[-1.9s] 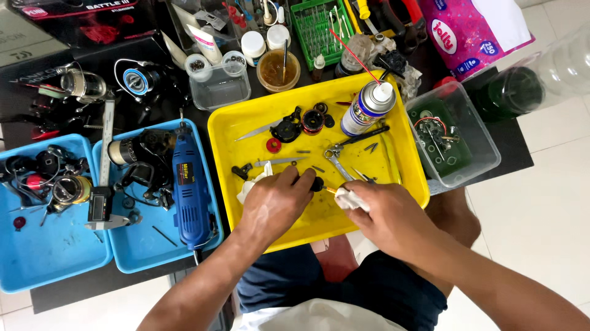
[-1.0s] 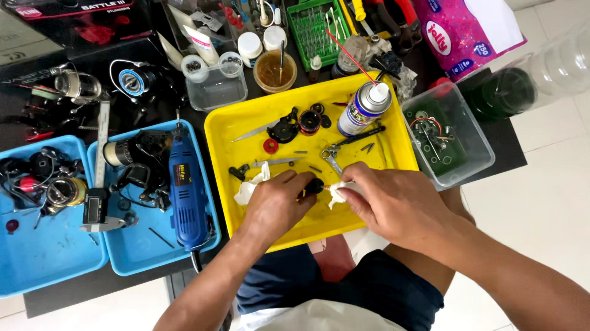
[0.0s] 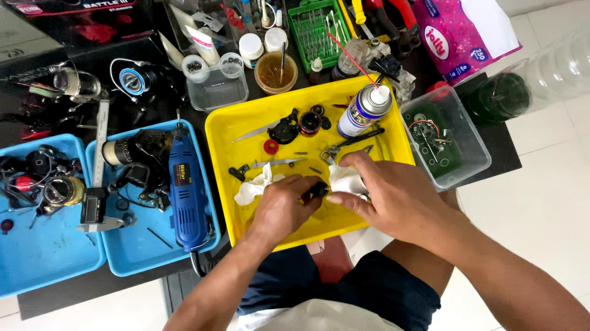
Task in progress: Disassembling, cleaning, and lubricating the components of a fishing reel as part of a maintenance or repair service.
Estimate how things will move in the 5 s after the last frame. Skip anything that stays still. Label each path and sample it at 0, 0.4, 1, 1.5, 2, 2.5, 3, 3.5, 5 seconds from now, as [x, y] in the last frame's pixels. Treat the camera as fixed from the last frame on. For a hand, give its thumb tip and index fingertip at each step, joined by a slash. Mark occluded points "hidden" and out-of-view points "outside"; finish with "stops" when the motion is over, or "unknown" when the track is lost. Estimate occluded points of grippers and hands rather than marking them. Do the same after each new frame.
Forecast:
right hand: [337, 192]/[342, 160] [340, 191]/[342, 167] [339, 197]/[343, 169] [339, 198]/[344, 167] [342, 191]/[343, 167] [343, 192]/[345, 174] [338, 198]/[340, 171] [334, 202]/[335, 173] [350, 207]/[341, 178]

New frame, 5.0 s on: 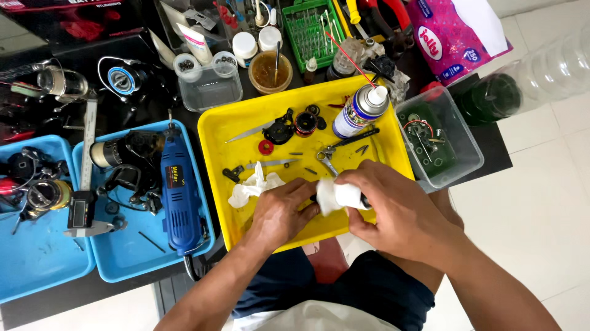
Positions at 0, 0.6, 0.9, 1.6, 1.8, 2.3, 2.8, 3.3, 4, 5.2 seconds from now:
screwdriver wrapped in white tissue: [345, 196] [349, 193] [350, 198] [361, 178] [355, 161] [355, 161] [354, 165] [371, 196] [355, 206] [344, 199]
left hand: [320, 207]/[322, 188] [323, 206]/[323, 186] [321, 206]/[323, 185] [320, 200]/[326, 178] [318, 205]/[320, 168] [314, 203]/[322, 171] [315, 202]/[322, 186] [312, 193]/[322, 177] [313, 193]/[322, 175] [316, 197]/[324, 177]
right hand: [347, 209]/[338, 180] [340, 209]/[339, 177] [344, 205]/[343, 173] [346, 187]/[348, 166] [317, 205]/[321, 185] [321, 204]/[315, 189] [359, 171]/[357, 151] [369, 206]/[368, 180] [360, 213]/[353, 196] [353, 226]/[335, 201]

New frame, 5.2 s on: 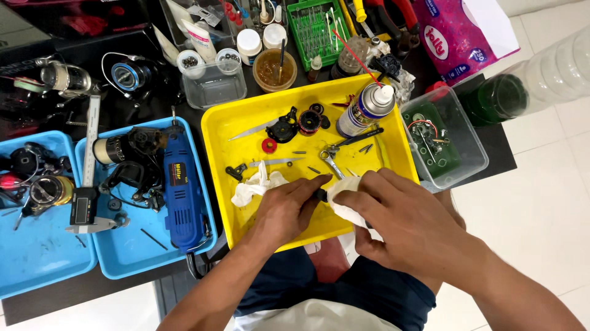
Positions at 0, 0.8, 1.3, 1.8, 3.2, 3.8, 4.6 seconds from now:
screwdriver wrapped in white tissue: [348, 199] [360, 201] [357, 201] [357, 200] [355, 212] [350, 208] [347, 204]
left hand: [319, 195]/[327, 175] [319, 207]/[329, 184] [322, 208]/[332, 186] [322, 207]/[333, 185] [327, 209]/[333, 189] [325, 203]/[332, 179] [320, 201]/[333, 180]
right hand: [357, 225]/[339, 200] [351, 210]/[355, 186] [353, 219]/[359, 202] [356, 219]/[362, 204] [337, 232]/[353, 200] [349, 210]/[346, 187] [339, 206]/[334, 178]

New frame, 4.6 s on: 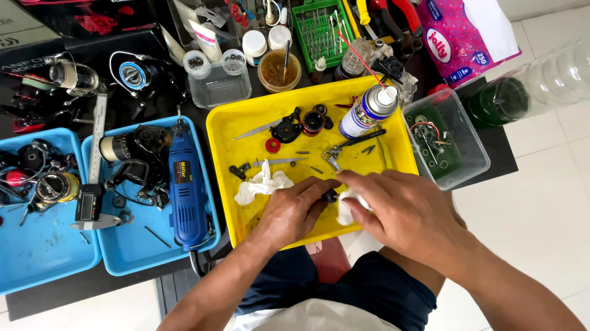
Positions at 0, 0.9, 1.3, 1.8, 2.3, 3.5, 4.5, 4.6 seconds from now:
screwdriver wrapped in white tissue: [352, 202] [370, 198] [376, 177] [371, 161] stops
black reel handle knob: [330, 195] [327, 188] [325, 187] [326, 186] [360, 185] [377, 202] [352, 218] [355, 222]
black reel handle arm: hidden hidden hidden hidden [301, 195] [302, 191] [300, 198] [301, 208]
left hand: [324, 200]/[337, 180] [324, 194]/[335, 171] [331, 193]/[339, 167] [322, 194]/[332, 164] [316, 194]/[318, 151] [319, 194]/[323, 158] [324, 195]/[330, 172] [329, 205]/[335, 191]
right hand: [344, 205]/[339, 176] [360, 205]/[360, 182] [376, 183]/[371, 167] [328, 199]/[334, 177] [360, 196]/[361, 178] [371, 207]/[365, 190] [347, 224]/[342, 208] [354, 226]/[347, 211]

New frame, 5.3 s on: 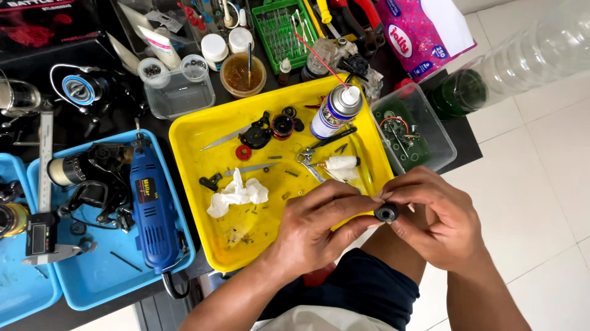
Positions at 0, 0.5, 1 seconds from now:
black reel handle knob: [386, 213] [381, 216] [373, 213]
left hand: [372, 219]/[377, 204] [367, 223]/[371, 208] [362, 225]/[360, 200]
right hand: [388, 215]/[390, 197] [388, 216]/[386, 199] [382, 218]/[377, 201]

